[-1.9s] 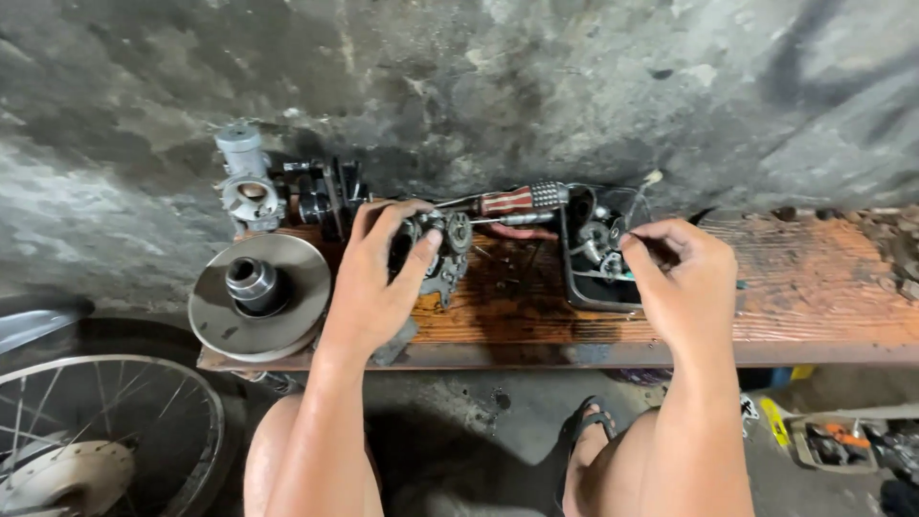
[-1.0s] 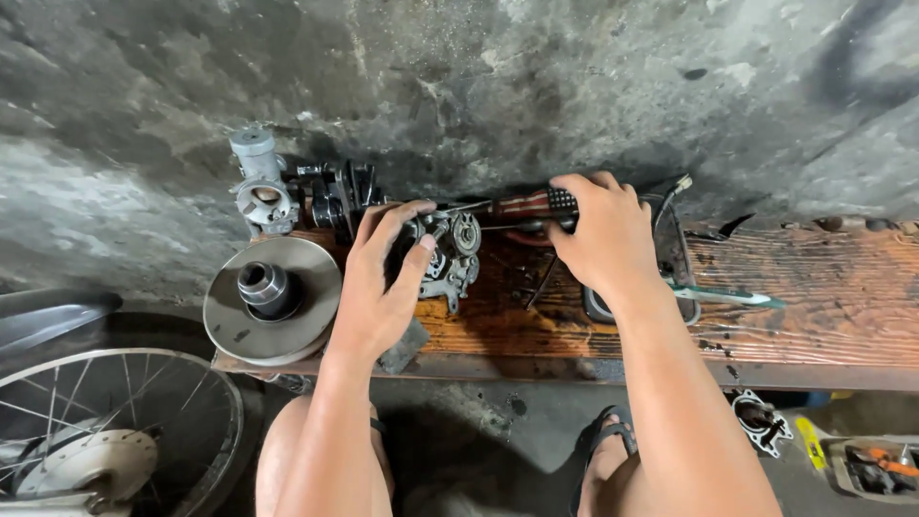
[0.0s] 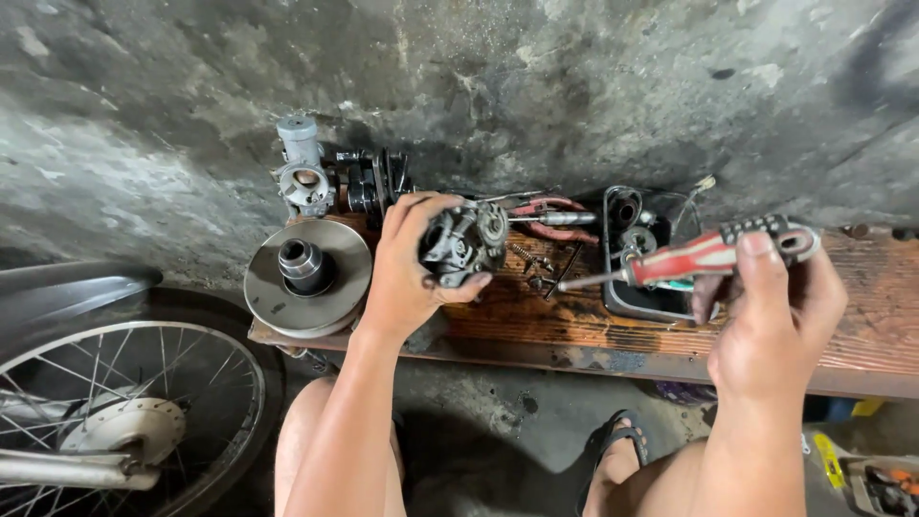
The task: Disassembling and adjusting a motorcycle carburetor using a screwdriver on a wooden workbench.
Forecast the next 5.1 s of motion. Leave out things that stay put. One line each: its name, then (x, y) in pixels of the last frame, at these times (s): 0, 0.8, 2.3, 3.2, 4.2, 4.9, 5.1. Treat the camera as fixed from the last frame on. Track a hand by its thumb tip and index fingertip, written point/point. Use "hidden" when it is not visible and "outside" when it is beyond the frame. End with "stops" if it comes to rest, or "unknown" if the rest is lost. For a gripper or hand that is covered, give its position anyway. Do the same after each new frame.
grimy metal carburetor: (462, 243) (490, 262) (479, 268) (480, 257) stops
stars-and-stripes handled screwdriver: (692, 258) (587, 315) (599, 302) (622, 314) (585, 292) stops
left hand: (487, 277)/(458, 205) (436, 251)/(432, 228) (491, 316)/(440, 268) (499, 287)/(448, 255) (499, 282)/(481, 233) stops
right hand: (751, 237)/(740, 276) (531, 324)/(546, 259) (541, 281)/(553, 248) (655, 302)/(648, 296) (619, 296)/(617, 283) stops

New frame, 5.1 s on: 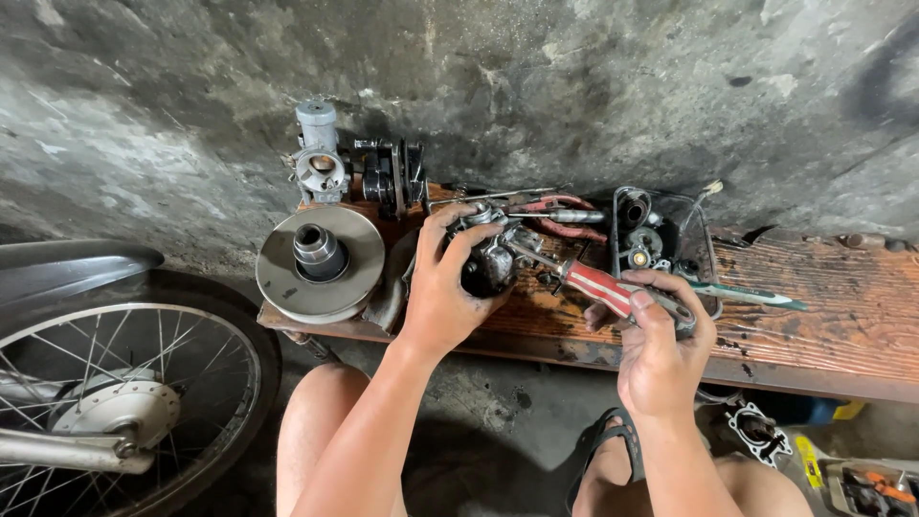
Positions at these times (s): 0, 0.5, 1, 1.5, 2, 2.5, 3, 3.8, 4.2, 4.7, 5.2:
left hand: (514, 277)/(499, 226) (515, 281)/(505, 229) (518, 280)/(508, 231) (517, 280)/(509, 231) (512, 281)/(504, 228) (532, 293)/(515, 238) (524, 280)/(512, 242) stops
right hand: (635, 296)/(631, 283) (637, 293)/(634, 279) (639, 292)/(636, 282) (643, 292)/(639, 283) (613, 307)/(615, 277) (654, 298)/(629, 302) (638, 297)/(628, 298) (627, 312)/(685, 244) (633, 307)/(698, 246) (674, 295)/(697, 252) (668, 292)/(685, 256)

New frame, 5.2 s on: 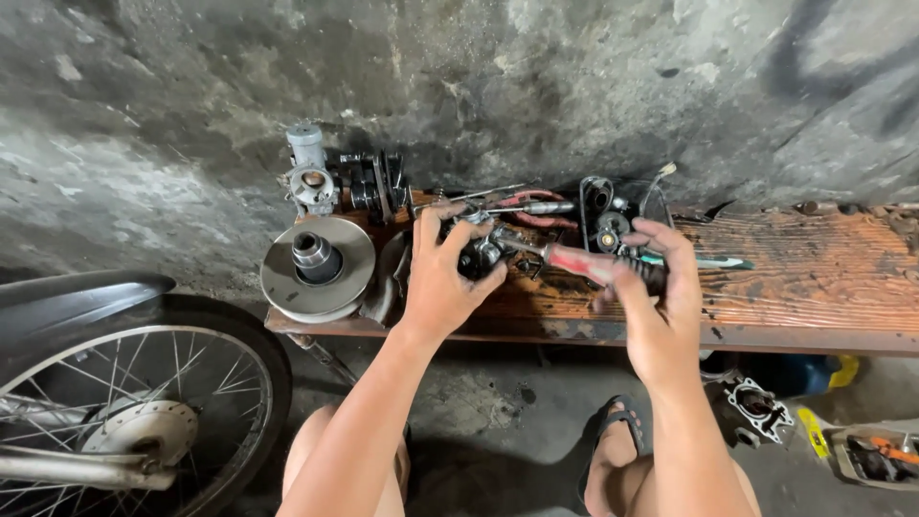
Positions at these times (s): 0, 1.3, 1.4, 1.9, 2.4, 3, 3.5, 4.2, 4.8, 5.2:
right hand: (621, 258)/(635, 227) (621, 277)/(637, 235) (630, 270)/(636, 236) (613, 286)/(657, 227) (628, 268)/(667, 224) (604, 278)/(669, 225) (634, 264)/(663, 225) (605, 276)/(663, 226) (627, 268)/(662, 225) (608, 281)/(669, 222)

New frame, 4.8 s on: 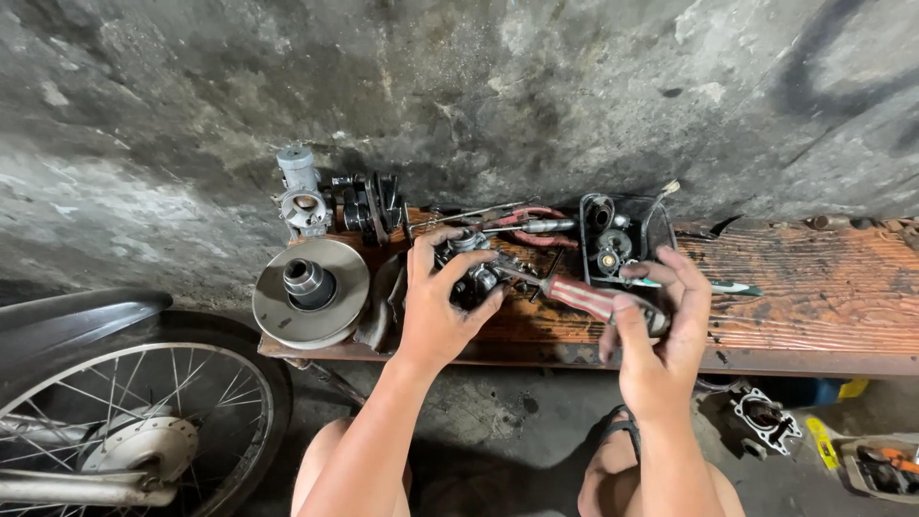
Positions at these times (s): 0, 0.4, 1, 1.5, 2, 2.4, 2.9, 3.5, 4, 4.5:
stars-and-stripes handled screwdriver: (582, 297) (584, 300) (585, 293) (583, 296) (585, 299) (582, 303) (582, 311) (643, 305) (680, 304) (685, 305)
left hand: (499, 292)/(493, 256) (501, 291)/(492, 256) (496, 283)/(493, 260) (495, 281)/(495, 259) (494, 279)/(496, 260) (495, 280)/(497, 261) (494, 280)/(499, 263) (503, 271)/(509, 264) (544, 281)/(552, 295) (548, 252)/(567, 253)
right hand: (627, 299)/(663, 254) (607, 311)/(671, 251) (622, 301)/(663, 254) (610, 311)/(671, 256) (628, 300)/(661, 258) (616, 299)/(665, 259) (616, 291)/(668, 262) (703, 289)/(726, 282) (740, 289)/(761, 285) (745, 291)/(764, 284)

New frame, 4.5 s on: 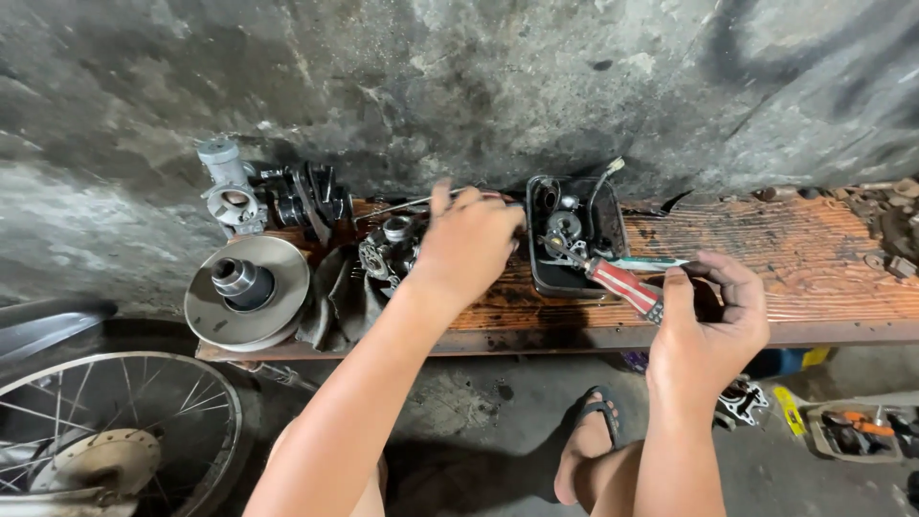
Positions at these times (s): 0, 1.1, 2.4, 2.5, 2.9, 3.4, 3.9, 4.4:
stars-and-stripes handled screwdriver: (625, 286) (523, 339) (510, 322) (509, 323) (503, 324) (495, 323) (501, 325) (503, 320)
left hand: (489, 239)/(509, 239) (435, 347)/(440, 328) (430, 297)/(417, 246) (430, 297)/(417, 246) (427, 296)/(418, 246) stops
right hand: (681, 268)/(698, 261) (571, 308)/(574, 310) (537, 320)/(543, 314) (531, 325)/(541, 317) (520, 326)/(528, 308) (504, 348)/(515, 310) (518, 344)/(533, 295) (548, 311)/(554, 280)

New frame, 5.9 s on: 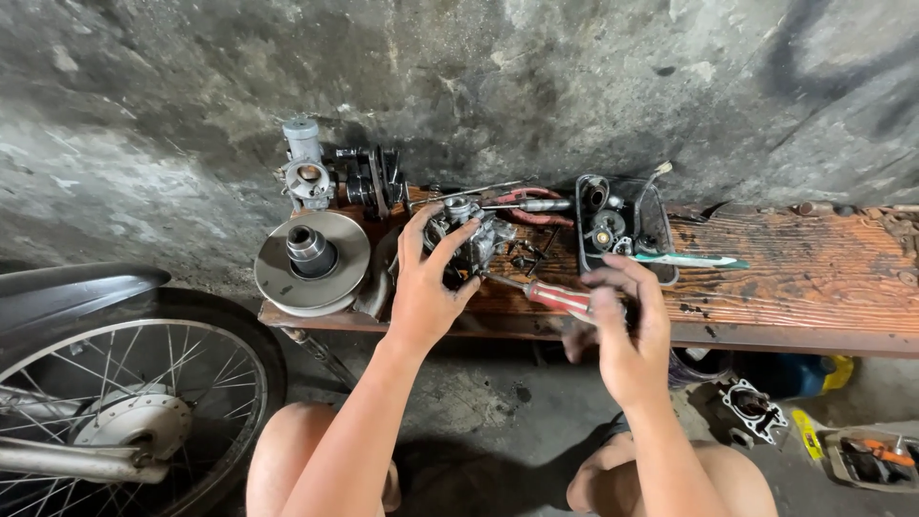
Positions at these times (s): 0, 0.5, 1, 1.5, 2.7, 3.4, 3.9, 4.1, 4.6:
right hand: (606, 291)/(607, 261) (619, 289)/(612, 264) (622, 287)/(619, 260) (605, 288)/(616, 262) (570, 303)/(582, 292) (576, 316)/(600, 260) (564, 309)/(603, 260) (587, 302)/(609, 258) (576, 311)/(609, 261)

